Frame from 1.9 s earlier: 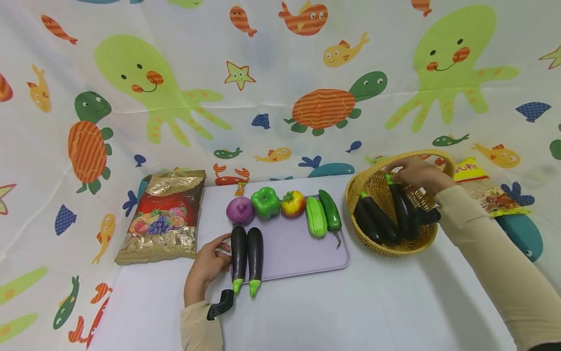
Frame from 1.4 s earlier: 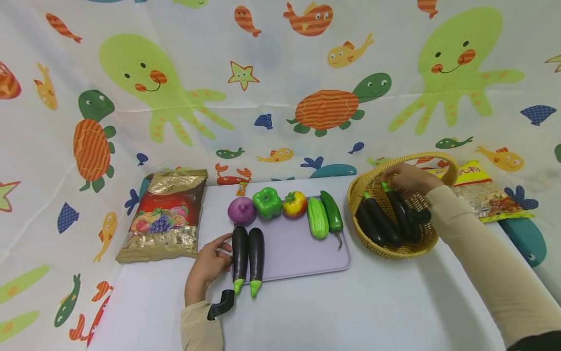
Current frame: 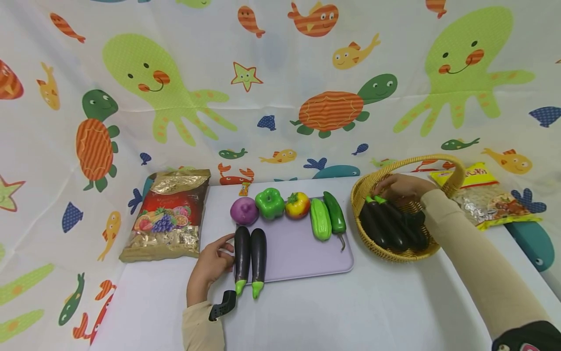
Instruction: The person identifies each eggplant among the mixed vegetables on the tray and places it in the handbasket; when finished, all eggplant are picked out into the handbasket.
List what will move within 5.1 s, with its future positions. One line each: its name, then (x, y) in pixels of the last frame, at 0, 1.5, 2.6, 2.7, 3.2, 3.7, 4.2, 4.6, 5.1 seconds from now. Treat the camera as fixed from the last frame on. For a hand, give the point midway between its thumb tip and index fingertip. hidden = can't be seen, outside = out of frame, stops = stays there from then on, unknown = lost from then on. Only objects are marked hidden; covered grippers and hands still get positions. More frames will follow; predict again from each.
dark purple eggplant: (259, 257) (259, 257) (259, 257) (259, 257) (258, 257) (259, 256) (276, 250) (279, 251) (281, 249)
right hand: (374, 198) (379, 222) (264, 258) (262, 257) (248, 263) (248, 268) (280, 258) (290, 261) (296, 259)

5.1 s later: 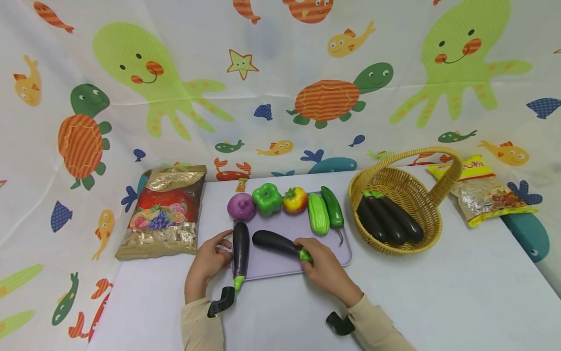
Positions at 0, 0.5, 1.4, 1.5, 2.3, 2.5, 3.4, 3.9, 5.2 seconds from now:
dark purple eggplant: (279, 244) (281, 243) (282, 241) (283, 241) (287, 247) (290, 252) (297, 258) (298, 263) (386, 236)
right hand: (294, 254) (299, 250) (301, 243) (302, 241) (309, 235) (311, 233) (318, 228) (317, 229) (391, 194)

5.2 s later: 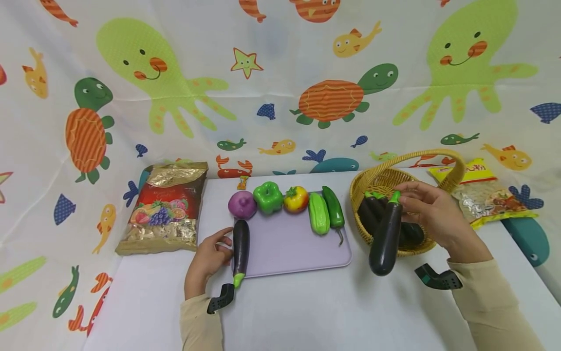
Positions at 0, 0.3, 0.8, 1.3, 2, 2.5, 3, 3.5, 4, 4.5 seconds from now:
dark purple eggplant: (387, 237) (394, 223) (384, 213) (378, 217) (378, 219) (379, 219) (380, 220) (383, 221) stops
right hand: (393, 195) (393, 183) (374, 177) (365, 187) (366, 191) (365, 191) (365, 190) (366, 188) (369, 185) (375, 182)

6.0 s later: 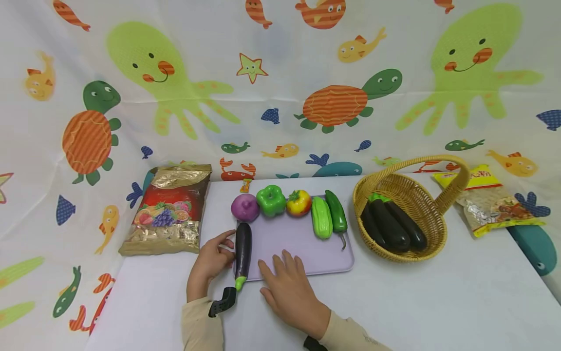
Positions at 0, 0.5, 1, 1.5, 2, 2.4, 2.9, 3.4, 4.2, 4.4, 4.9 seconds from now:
dark purple eggplant: (243, 252) (243, 251) (243, 250) (260, 247) (272, 245) (276, 244) (276, 244) (279, 244) (283, 246) stops
right hand: (256, 278) (231, 281) (231, 281) (256, 274) (279, 263) (288, 257) (293, 255) (296, 247) (304, 238) stops

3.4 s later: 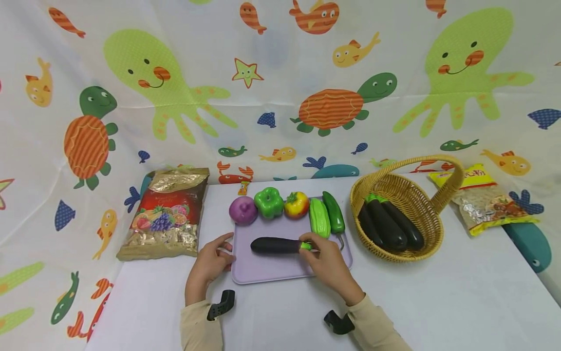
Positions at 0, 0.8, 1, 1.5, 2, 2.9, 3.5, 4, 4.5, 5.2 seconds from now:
dark purple eggplant: (277, 246) (282, 248) (282, 247) (285, 250) (288, 254) (304, 265) (336, 269) (355, 264) (395, 247) (407, 222)
right hand: (294, 248) (302, 240) (302, 240) (304, 237) (313, 230) (325, 229) (355, 231) (375, 225) (405, 204) (393, 180)

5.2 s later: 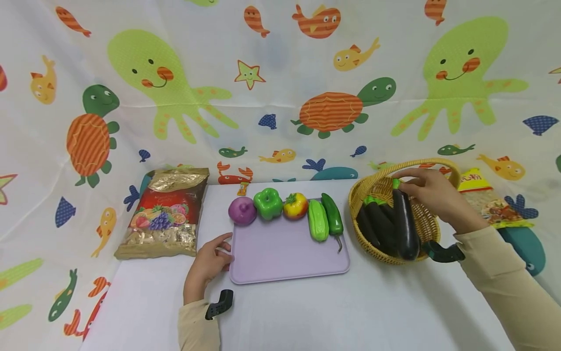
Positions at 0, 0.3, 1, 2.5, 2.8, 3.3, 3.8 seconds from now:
right hand: (391, 183) (390, 183) (378, 190) (373, 195) (373, 195) (373, 194) (376, 189)

